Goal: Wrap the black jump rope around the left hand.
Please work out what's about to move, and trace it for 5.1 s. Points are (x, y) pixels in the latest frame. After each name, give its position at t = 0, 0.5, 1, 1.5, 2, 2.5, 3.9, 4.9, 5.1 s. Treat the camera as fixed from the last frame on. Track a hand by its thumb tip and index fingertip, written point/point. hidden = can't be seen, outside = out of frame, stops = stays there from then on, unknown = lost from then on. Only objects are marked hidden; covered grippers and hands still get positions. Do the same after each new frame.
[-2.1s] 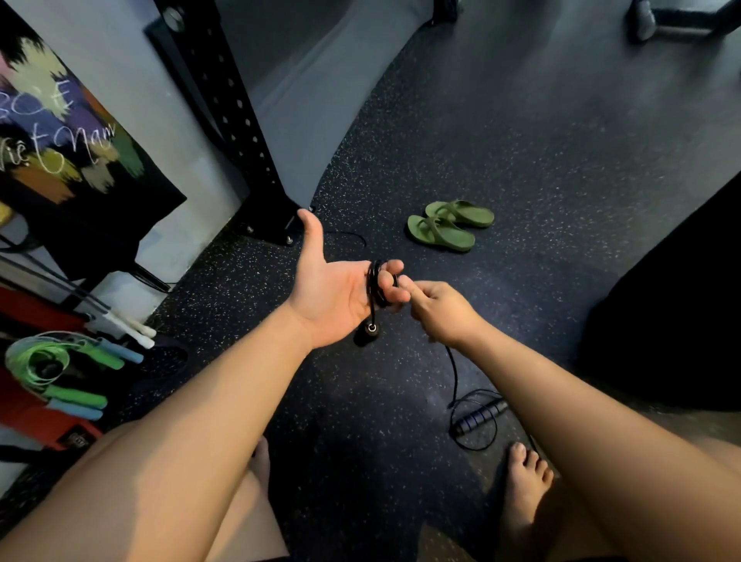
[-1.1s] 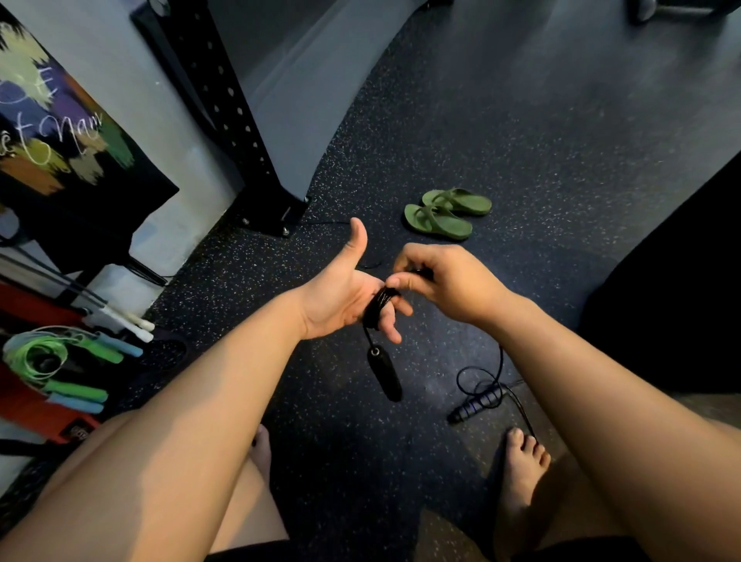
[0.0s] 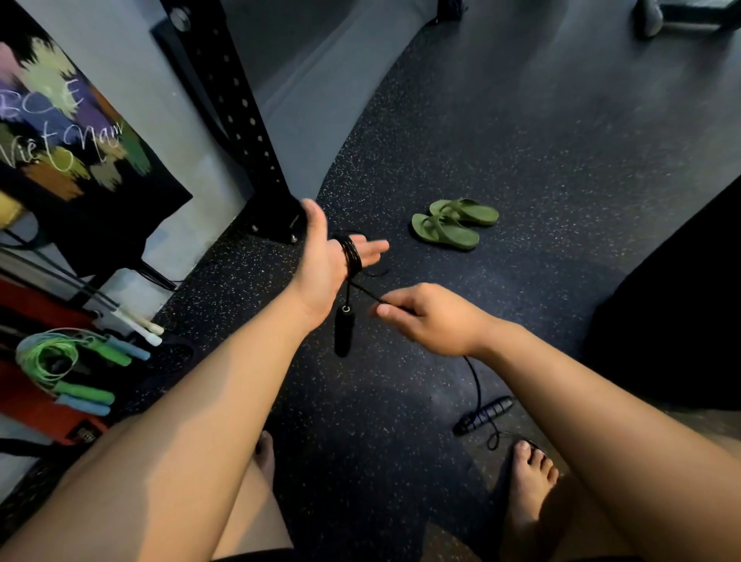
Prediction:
black jump rope: (350, 260) (382, 316) (361, 248) (353, 270) (382, 304) (361, 253) (373, 282) (364, 326) (369, 303)
left hand: (302, 209)/(386, 243) (367, 229)/(409, 333) (276, 191)/(383, 224) (330, 209)/(384, 266) (365, 223)/(408, 327) (288, 196)/(391, 238) (304, 200)/(401, 270) (369, 244)/(384, 350) (347, 219)/(390, 327)
right hand: (379, 308)/(389, 320) (398, 278)/(406, 283) (398, 297)/(397, 325) (383, 297)/(383, 307) (407, 270)/(416, 280) (398, 311)/(397, 333) (393, 282)/(387, 299) (386, 302)/(392, 298) (396, 281)/(394, 288)

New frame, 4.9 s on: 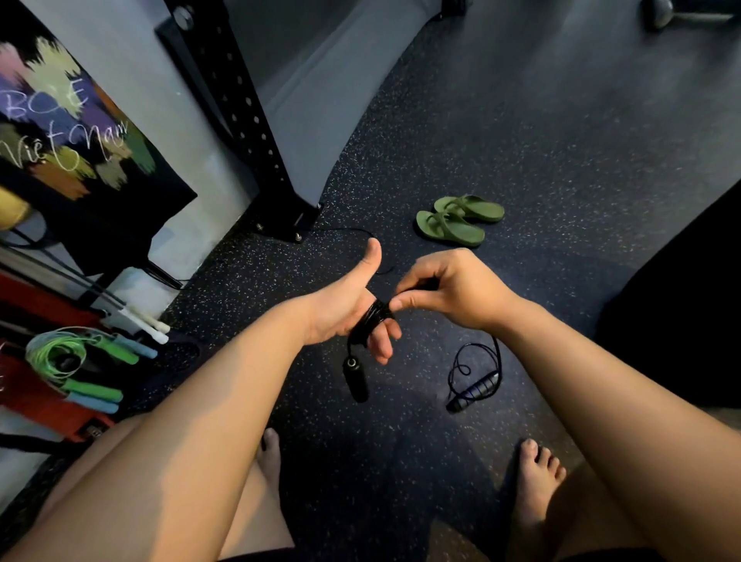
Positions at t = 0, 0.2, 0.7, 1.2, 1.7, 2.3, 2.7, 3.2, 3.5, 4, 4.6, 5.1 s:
black jump rope: (368, 323) (374, 300) (336, 235) (353, 272) (379, 309) (320, 222) (315, 240) (372, 313) (375, 285) (326, 232) (354, 308) (374, 299)
left hand: (373, 241)/(389, 347) (351, 215)/(395, 324) (250, 188)/(363, 211) (334, 208)/(390, 270) (360, 219)/(400, 337) (206, 180)/(321, 177) (245, 189)/(326, 206) (361, 224)/(396, 338) (308, 198)/(407, 298) (220, 199)/(332, 197) (353, 230)/(382, 328) (343, 211)/(405, 323)
right hand: (391, 299)/(396, 295) (401, 277)/(398, 285) (387, 312)/(383, 324) (386, 299)/(388, 315) (404, 269)/(413, 277) (387, 305)/(391, 323) (382, 303)/(371, 311) (404, 269)/(408, 270) (405, 267)/(411, 294) (392, 335)/(394, 344) (389, 282)/(389, 305) (403, 271)/(411, 304)

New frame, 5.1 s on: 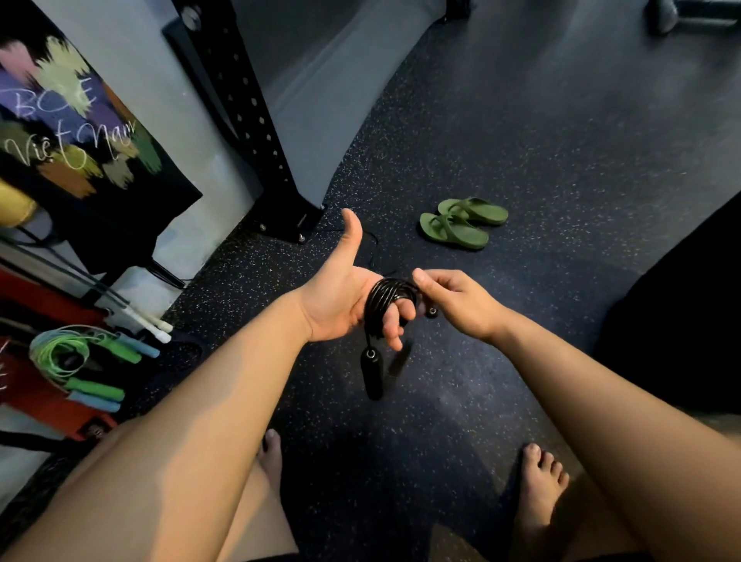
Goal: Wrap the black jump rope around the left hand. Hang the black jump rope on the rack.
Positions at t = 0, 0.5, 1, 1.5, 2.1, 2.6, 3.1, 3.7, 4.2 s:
black jump rope: (381, 301) (356, 240) (361, 296) (381, 291) (373, 275) (358, 265) (294, 280) (100, 359) (62, 378)
left hand: (352, 213)/(413, 326) (262, 190)/(390, 216) (364, 220)/(395, 301) (341, 204)/(391, 313) (329, 192)/(380, 295) (328, 188)/(373, 268) (276, 229)/(284, 281) (75, 359)/(91, 340) (43, 384)/(34, 376)
right hand: (410, 273)/(418, 307) (387, 327)/(392, 334) (395, 299)/(396, 299) (408, 289)/(403, 313) (393, 277)/(375, 272) (373, 269)/(362, 270) (300, 271)/(294, 267) (100, 352)/(97, 335) (58, 370)/(60, 357)

